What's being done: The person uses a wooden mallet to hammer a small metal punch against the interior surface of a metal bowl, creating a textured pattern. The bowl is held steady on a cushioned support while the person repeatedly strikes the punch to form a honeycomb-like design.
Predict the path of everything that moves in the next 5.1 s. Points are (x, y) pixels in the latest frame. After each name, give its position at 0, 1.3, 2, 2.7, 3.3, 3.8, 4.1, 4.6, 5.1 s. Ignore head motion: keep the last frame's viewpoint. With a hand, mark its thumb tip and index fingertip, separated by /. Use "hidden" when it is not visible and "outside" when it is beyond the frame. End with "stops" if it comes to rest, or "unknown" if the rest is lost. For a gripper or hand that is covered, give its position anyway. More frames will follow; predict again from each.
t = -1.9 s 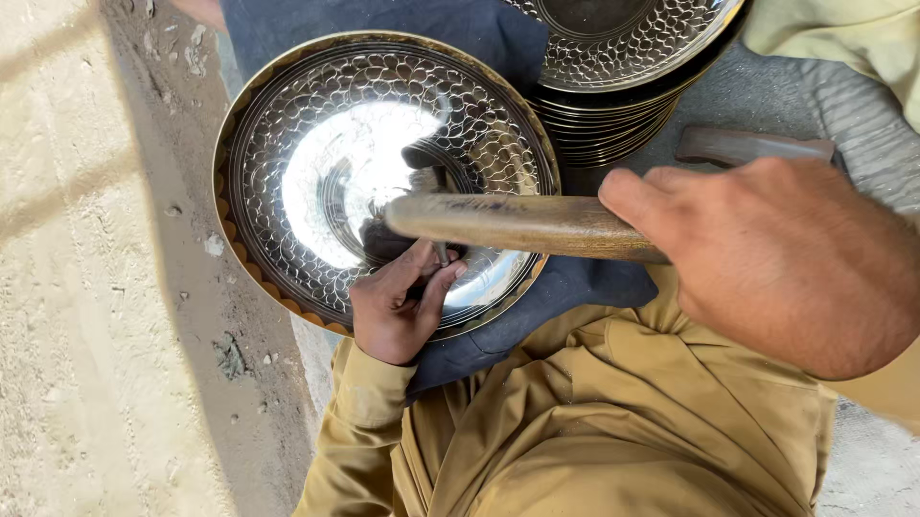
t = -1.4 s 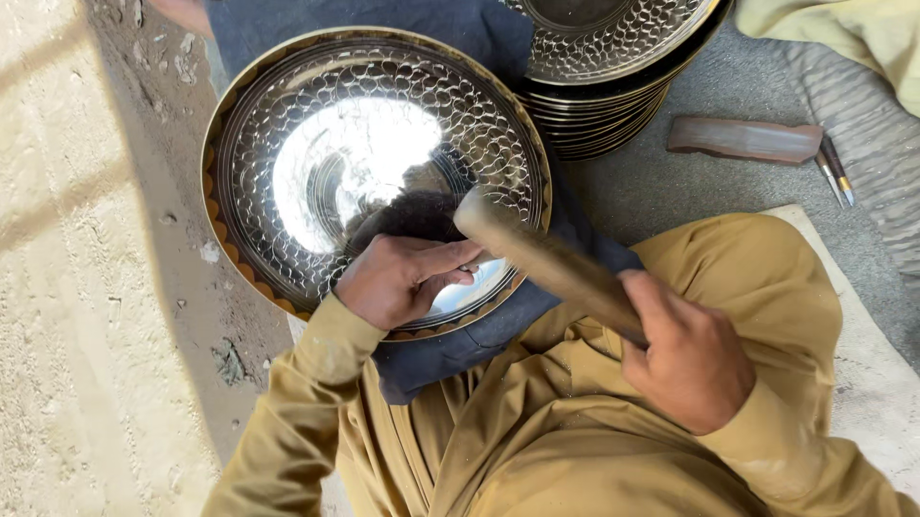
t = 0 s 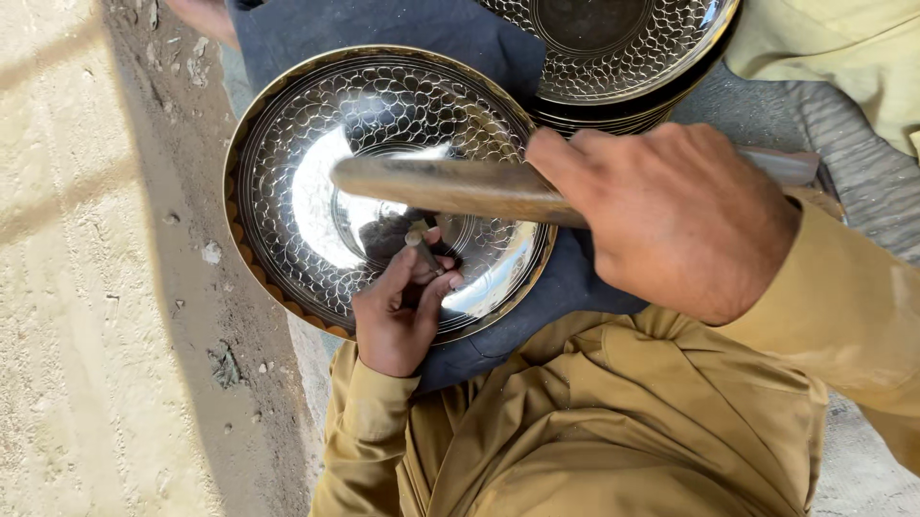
wooden mallet stick: (561, 194) (629, 327) (513, 206) (610, 231) (605, 315) (627, 279) (614, 290) (579, 232) (455, 179)
small metal punch: (424, 251) (501, 284) (412, 274) (457, 261) (510, 300) (500, 276) (505, 282) (464, 263) (392, 283)
left hand: (450, 280)/(430, 237) (462, 296)/(511, 273) (446, 289)/(422, 267) (466, 287)/(455, 234) (484, 312)/(525, 291) (480, 298)/(512, 269) (483, 308)/(515, 266) (461, 295)/(461, 250) (433, 291)/(399, 277)
right hand: (611, 197)/(561, 152) (618, 348)/(638, 305) (540, 219)/(495, 180) (669, 255)/(633, 200) (610, 354)/(626, 305) (617, 338)/(640, 302) (625, 330)/(648, 296) (631, 306)/(619, 251) (495, 197)/(459, 170)

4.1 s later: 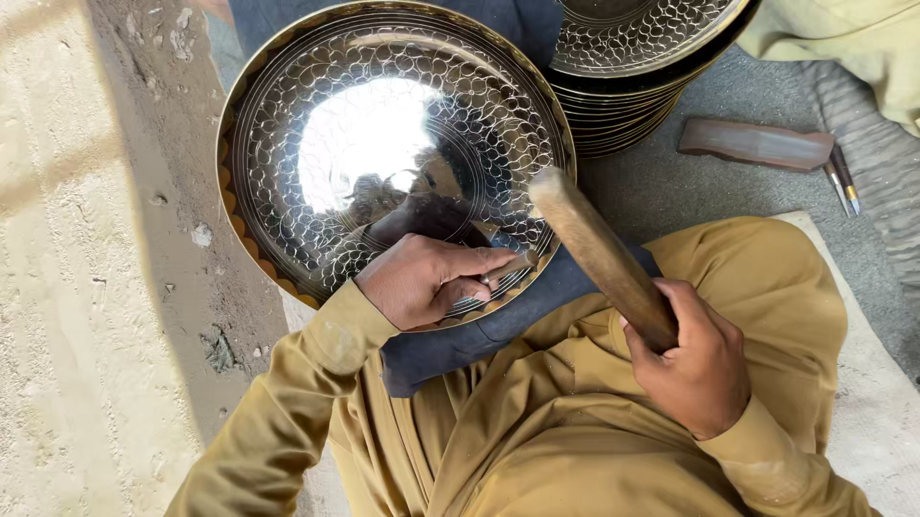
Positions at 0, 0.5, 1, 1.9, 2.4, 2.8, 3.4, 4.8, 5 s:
wooden mallet stick: (618, 276) (586, 217) (464, 159) (554, 175) (629, 142) (612, 159) (604, 163) (589, 142) (561, 168)
small metal punch: (510, 267) (469, 248) (393, 268) (409, 200) (488, 198) (479, 196) (485, 209) (453, 203) (438, 219)
left hand: (487, 294)/(521, 251) (464, 280)/(466, 234) (435, 277)/(400, 261) (441, 243)/(406, 176) (487, 232)/(493, 179) (466, 226)/(471, 174) (459, 233)/(479, 185) (461, 225)/(451, 184) (458, 227)/(432, 195)
right hand: (629, 316)/(653, 282) (637, 292)/(626, 236) (505, 179)/(467, 150) (559, 250)/(593, 191) (657, 209)/(685, 143) (683, 202)/(671, 136) (684, 224)/(671, 157) (669, 215)/(649, 152) (653, 188)/(622, 145)

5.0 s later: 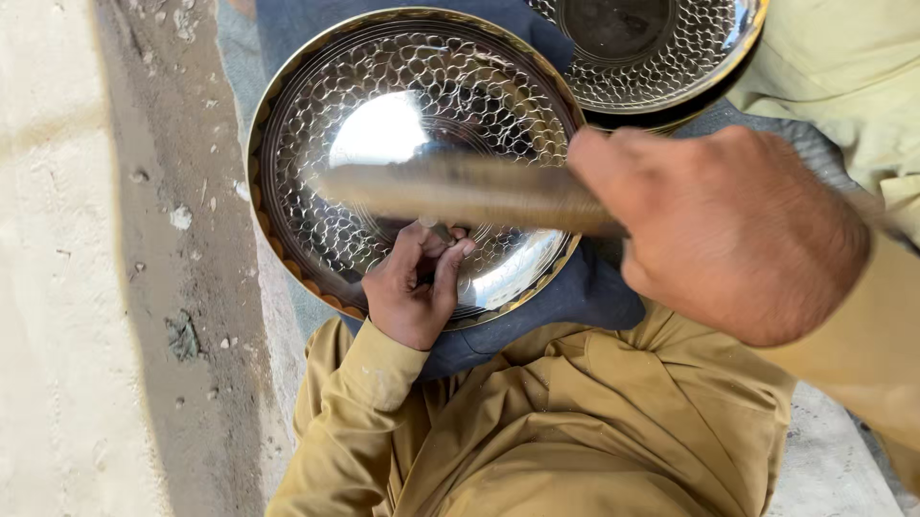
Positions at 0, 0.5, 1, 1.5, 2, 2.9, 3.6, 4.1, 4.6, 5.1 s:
wooden mallet stick: (568, 198) (621, 242) (618, 282) (632, 230) (558, 200) (609, 296) (625, 245) (589, 202) (577, 218) (592, 295)
small metal punch: (441, 234) (496, 229) (524, 228) (501, 227) (418, 252) (521, 252) (483, 231) (416, 249) (454, 229) (498, 261)
shiny patterned metal bowl: (417, 168) (425, 165) (437, 158) (420, 162) (420, 162) (427, 161) (419, 166) (428, 164) (425, 162) (420, 165)
left hand: (459, 244)/(439, 210) (481, 251)/(493, 210) (486, 249)/(532, 232) (471, 250)/(494, 215) (441, 245)/(427, 227) (460, 255)/(515, 239) (455, 253)/(482, 208) (436, 253)/(403, 224) (448, 252)/(454, 214) (442, 275)/(496, 245)
right hand: (651, 226)/(627, 183) (656, 301)/(670, 254) (614, 325)/(638, 302) (642, 294)/(651, 251) (581, 207)/(554, 172) (600, 331)/(628, 316) (624, 303)/(634, 257) (578, 205)/(550, 170) (639, 276)/(625, 219) (586, 339)/(601, 307)

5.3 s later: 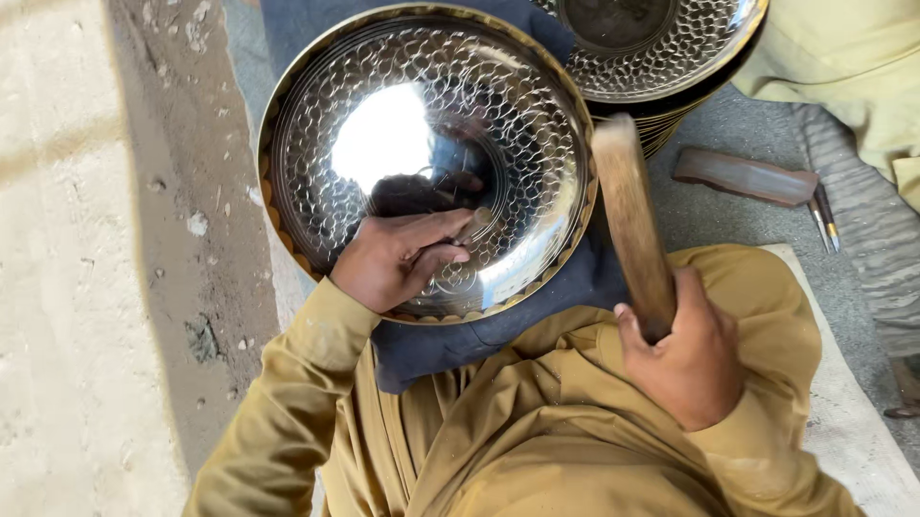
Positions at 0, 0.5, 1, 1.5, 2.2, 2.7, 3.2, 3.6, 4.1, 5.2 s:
wooden mallet stick: (640, 247) (574, 244) (498, 197) (557, 210) (581, 276) (599, 233) (533, 219) (484, 221) (547, 200) (589, 269)
small metal punch: (473, 227) (464, 235) (408, 248) (409, 258) (496, 249) (442, 234) (428, 246) hidden hidden (471, 264)
left hand: (463, 254)/(474, 209) (438, 257)/(466, 215) (436, 249)/(413, 241) (437, 258)/(421, 249) (464, 265)/(494, 235) (447, 259)/(447, 217) (440, 261)/(432, 229) (411, 281)/(352, 260) (423, 276)/(383, 262) (460, 281)/(481, 244)
right hand: (624, 306)/(654, 281) (611, 272)/(619, 234) (528, 198)/(522, 171) (583, 224)/(565, 191) (607, 324)/(624, 292) (620, 291)/(638, 248) (597, 248)/(568, 190) (435, 234)/(444, 196) (457, 230)/(469, 196) (633, 335)/(632, 276)

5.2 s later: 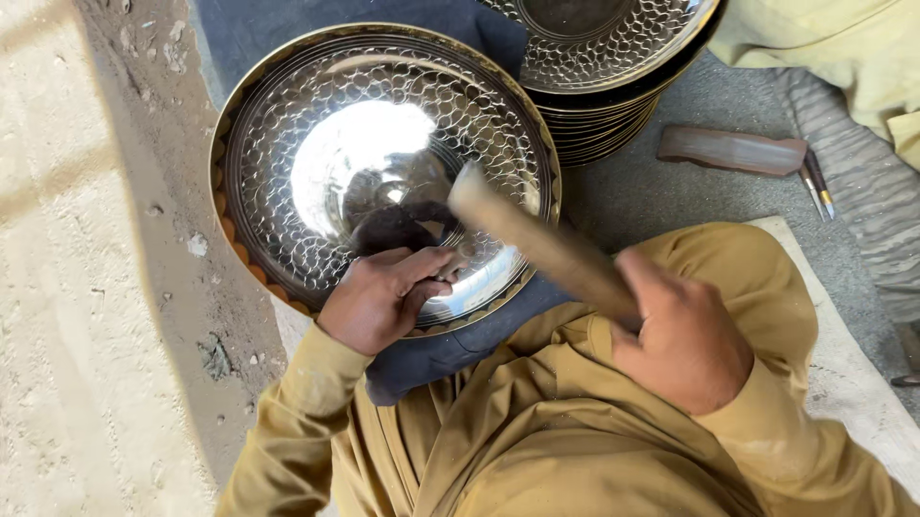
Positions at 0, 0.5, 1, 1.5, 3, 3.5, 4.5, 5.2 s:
wooden mallet stick: (572, 263) (579, 263) (524, 215) (502, 183) (593, 321) (587, 319) (467, 177) (606, 217)
small metal punch: (450, 269) (416, 243) (386, 276) (382, 269) (497, 308) (497, 296) (383, 271) (430, 261)
left hand: (441, 286)/(458, 247) (427, 266)/(418, 229) (407, 285)/(381, 264) (423, 286)/(394, 266) (462, 315)/(511, 299) (446, 297)/(502, 290) (428, 275)/(391, 275) (452, 274)/(436, 247)
right hand: (622, 328)/(616, 267) (587, 320)/(607, 294) (507, 214)/(479, 183) (514, 180)/(470, 134) (593, 345)/(601, 315) (593, 342)/(610, 318) (507, 175)/(476, 146) (631, 236)/(587, 182)

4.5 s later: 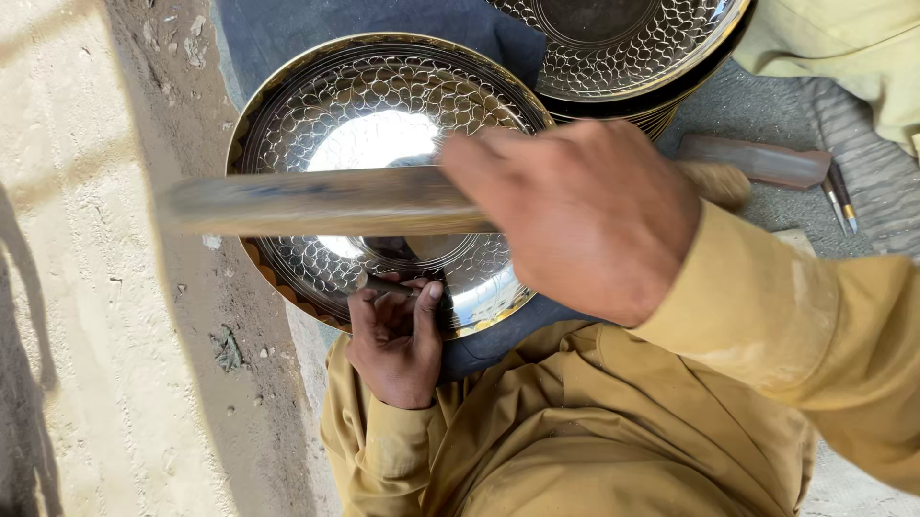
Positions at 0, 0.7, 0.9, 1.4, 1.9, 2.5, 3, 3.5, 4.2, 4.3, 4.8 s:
wooden mallet stick: (467, 198) (611, 233) (593, 256) (631, 245) (596, 251) (643, 291) (592, 273) (546, 194) (594, 187) (560, 187) (636, 243)
small metal punch: (388, 284) (434, 274) (461, 265) (465, 260) (472, 268) (522, 285) (486, 266) (400, 280) (426, 272) (427, 253) (500, 257)
left hand: (433, 288)/(396, 288) (456, 287)/(440, 261) (463, 291)/(463, 240) (460, 289)/(469, 240) (460, 293)/(475, 252) (479, 298)/(525, 272) (471, 293)/(489, 251) (440, 283)/(413, 283) (454, 284)/(432, 264) (459, 282)/(444, 260) (489, 290)/(501, 245)
right hand: (507, 195)/(477, 167) (636, 252)/(591, 198) (652, 297)/(632, 232) (640, 310)/(664, 282) (630, 324)/(631, 266) (632, 341)/(663, 313) (633, 317)/(639, 267) (619, 235)/(587, 177) (609, 209)/(567, 170) (646, 233)/(610, 181) (654, 307)/(676, 262)

